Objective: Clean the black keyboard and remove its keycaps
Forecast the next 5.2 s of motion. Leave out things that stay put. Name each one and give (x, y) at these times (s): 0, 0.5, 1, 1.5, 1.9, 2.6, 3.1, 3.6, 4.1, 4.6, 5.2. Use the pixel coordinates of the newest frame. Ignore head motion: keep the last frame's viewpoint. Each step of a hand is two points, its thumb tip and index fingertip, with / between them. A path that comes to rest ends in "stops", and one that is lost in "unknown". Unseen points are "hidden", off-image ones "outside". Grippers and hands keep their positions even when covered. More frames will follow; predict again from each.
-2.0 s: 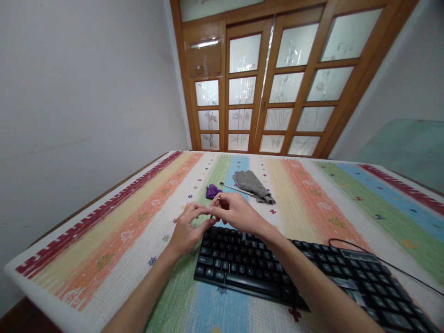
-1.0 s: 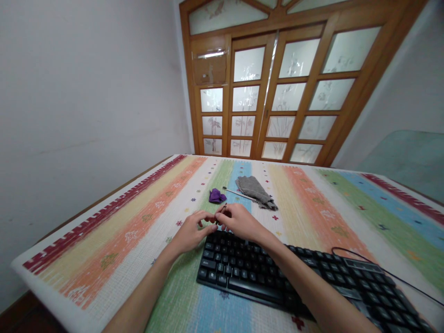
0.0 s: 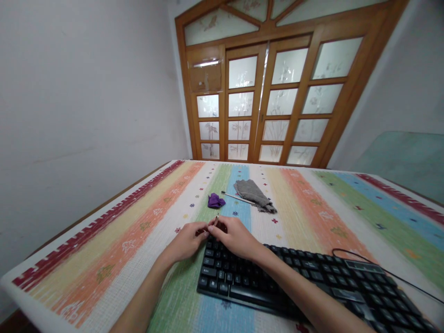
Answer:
wire keycap puller: (216, 222) (212, 214) (216, 209) (220, 210) (230, 210) (243, 213) (242, 222) (241, 221) (232, 222) (221, 220) (229, 212)
black keycap: hidden hidden hidden (214, 231) (217, 229) (212, 214) stops
left hand: (210, 234)/(216, 235) (208, 236)/(214, 237) (211, 236)/(216, 230) (212, 233)/(213, 225) (214, 230)/(215, 220) (212, 214)/(214, 209) (213, 213)/(216, 210) (214, 214)/(217, 210) (211, 216)/(214, 204) (218, 223)/(221, 224) (221, 228)/(224, 228)
right hand: (209, 228)/(208, 233) (206, 220)/(207, 223) (210, 213)/(214, 221) (216, 214)/(217, 217) (224, 211)/(224, 217) (237, 213)/(236, 217) (235, 226)/(234, 228) (232, 225)/(232, 229) (226, 229)/(225, 230) (218, 228)/(219, 225) (216, 214)/(226, 226)

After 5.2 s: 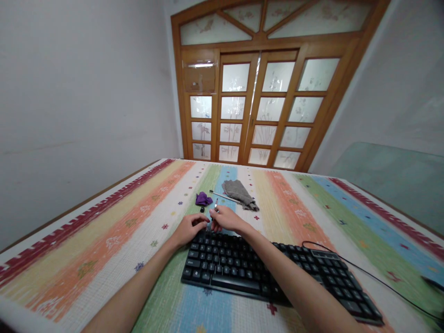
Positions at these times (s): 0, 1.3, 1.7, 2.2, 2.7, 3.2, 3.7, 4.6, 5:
black keyboard: (273, 272) (273, 272) (273, 272) (273, 272) (273, 272) (273, 272) (273, 272) (265, 276) (264, 282)
wire keycap puller: (215, 209) (230, 207) (236, 216) (246, 221) (265, 228) (293, 238) (312, 238) (326, 247) (344, 237)
left hand: (207, 223)/(210, 224) (208, 215)/(206, 211) (207, 214)/(207, 210) (207, 215)/(207, 210) (209, 214)/(209, 210) (209, 214)/(210, 210) (211, 214)/(214, 206) (215, 246)/(217, 239) (205, 235)/(206, 235)
right hand: (203, 211)/(211, 221) (223, 211)/(224, 215) (229, 222)/(228, 223) (240, 224)/(239, 224) (262, 232)/(258, 230) (289, 241)/(283, 236) (304, 238)/(298, 233) (320, 249)/(313, 243) (344, 235)/(336, 234)

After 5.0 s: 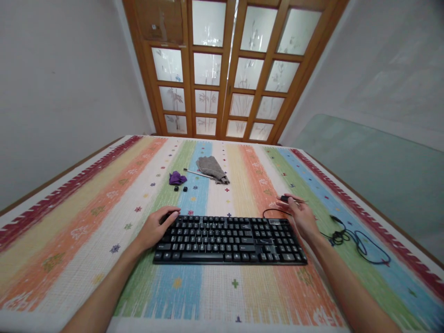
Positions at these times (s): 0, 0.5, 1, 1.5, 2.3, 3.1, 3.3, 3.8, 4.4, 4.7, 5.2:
wire keycap puller: (289, 199) (295, 213) (221, 208) (192, 205) (186, 194) (191, 199) (198, 197) (206, 194) (205, 197) (204, 201) (204, 204)
black keycap: hidden hidden hidden hidden hidden hidden (187, 217) (187, 205) (188, 202) (189, 196) (190, 189)
left hand: (178, 213)/(181, 212) (177, 211)/(181, 216) (178, 214)/(182, 216) (180, 216)/(183, 216) (180, 216)/(183, 216) (185, 222)/(184, 222) (185, 219)/(184, 219) (186, 208)/(186, 207) (187, 205)/(188, 201) (189, 198)/(190, 197) (190, 191)/(190, 191)
right hand: (289, 198)/(284, 196) (293, 209)/(289, 208) (218, 210)/(214, 209) (184, 213)/(185, 213) (176, 198)/(185, 206) (186, 209)/(188, 210) (190, 205)/(192, 208) (195, 200)/(198, 203) (197, 207)/(198, 208) (196, 210)/(196, 211) (197, 212)/(197, 212)

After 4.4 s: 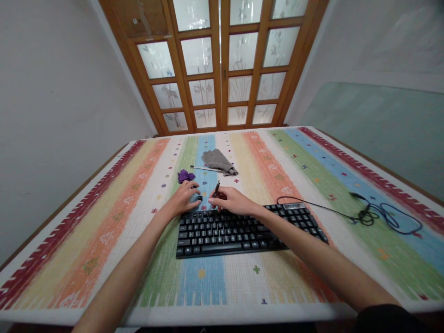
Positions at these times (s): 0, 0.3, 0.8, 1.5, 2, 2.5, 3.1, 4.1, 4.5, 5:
wire keycap puller: (216, 191) (215, 195) (215, 198) (217, 198) (214, 201) (210, 194) (219, 206) (212, 194) (206, 195) (207, 191)
black keycap: (200, 198) (200, 191) (200, 185) stops
left hand: (199, 200)/(200, 197) (200, 194)/(201, 192) (200, 187)/(200, 187) (198, 187)/(199, 187) (198, 189)/(200, 186) (199, 211)/(199, 214) stops
right hand: (209, 202)/(210, 203) (208, 205)/(209, 206) (210, 206)/(210, 206) (210, 206)/(211, 206) (208, 208)/(209, 209) (206, 202)/(207, 203) (213, 211)/(212, 209) (207, 203)/(209, 203) (202, 203)/(206, 203) (200, 197)/(208, 202)

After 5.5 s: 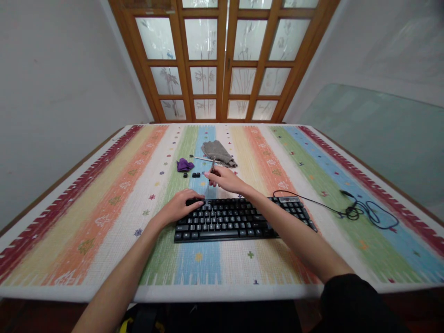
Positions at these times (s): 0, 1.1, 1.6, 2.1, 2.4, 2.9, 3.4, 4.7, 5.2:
wire keycap puller: (212, 170) (208, 196) (209, 186) (212, 181) (215, 180) (214, 184) (213, 182) (210, 170) (210, 167)
black keycap: (204, 202) (203, 174) stops
black keycap: hidden hidden hidden hidden (211, 195) (212, 192) (212, 189) (207, 175) (207, 174)
left hand: (203, 203)/(205, 201) (203, 176)/(203, 176) (201, 176)/(201, 175) (201, 176)/(202, 173) (199, 178)/(200, 175) (200, 195)/(200, 194) (211, 193)/(212, 189) (192, 185)/(190, 190) (192, 186)/(190, 190)
right hand: (205, 175)/(208, 179) (205, 202)/(206, 200) (207, 193)/(209, 193) (211, 187)/(213, 187) (211, 190)/(215, 187) (213, 189)/(210, 190) (214, 187)/(211, 189) (209, 179)/(208, 176) (208, 177)/(207, 174)

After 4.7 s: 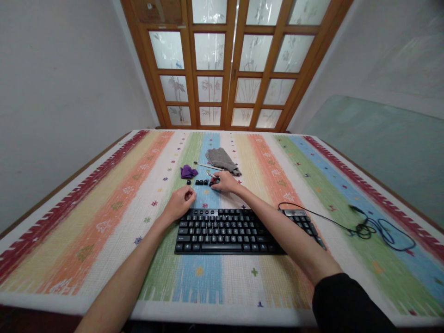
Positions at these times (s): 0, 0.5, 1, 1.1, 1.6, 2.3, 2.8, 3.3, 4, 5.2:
wire keycap puller: (214, 178) (214, 175) (229, 173) (230, 180) (239, 192) (235, 196) (234, 195) (239, 197) (240, 200) (224, 190)
left hand: (196, 193)/(193, 198) (195, 194)/(193, 198) (199, 191)/(198, 193) (204, 189)/(204, 187) (210, 186)/(213, 176) (208, 185)/(212, 178) (209, 187)/(212, 181) (219, 208)/(220, 206) (226, 213)/(227, 212) (215, 210)/(221, 211)
right hand: (213, 187)/(211, 184) (212, 185)/(211, 182) (228, 178)/(224, 187) (229, 185)/(227, 193) (232, 203)/(234, 207) (228, 206)/(227, 203) (227, 204)/(228, 206) (231, 204)/(231, 205) (231, 204)/(233, 203) (218, 197)/(222, 203)

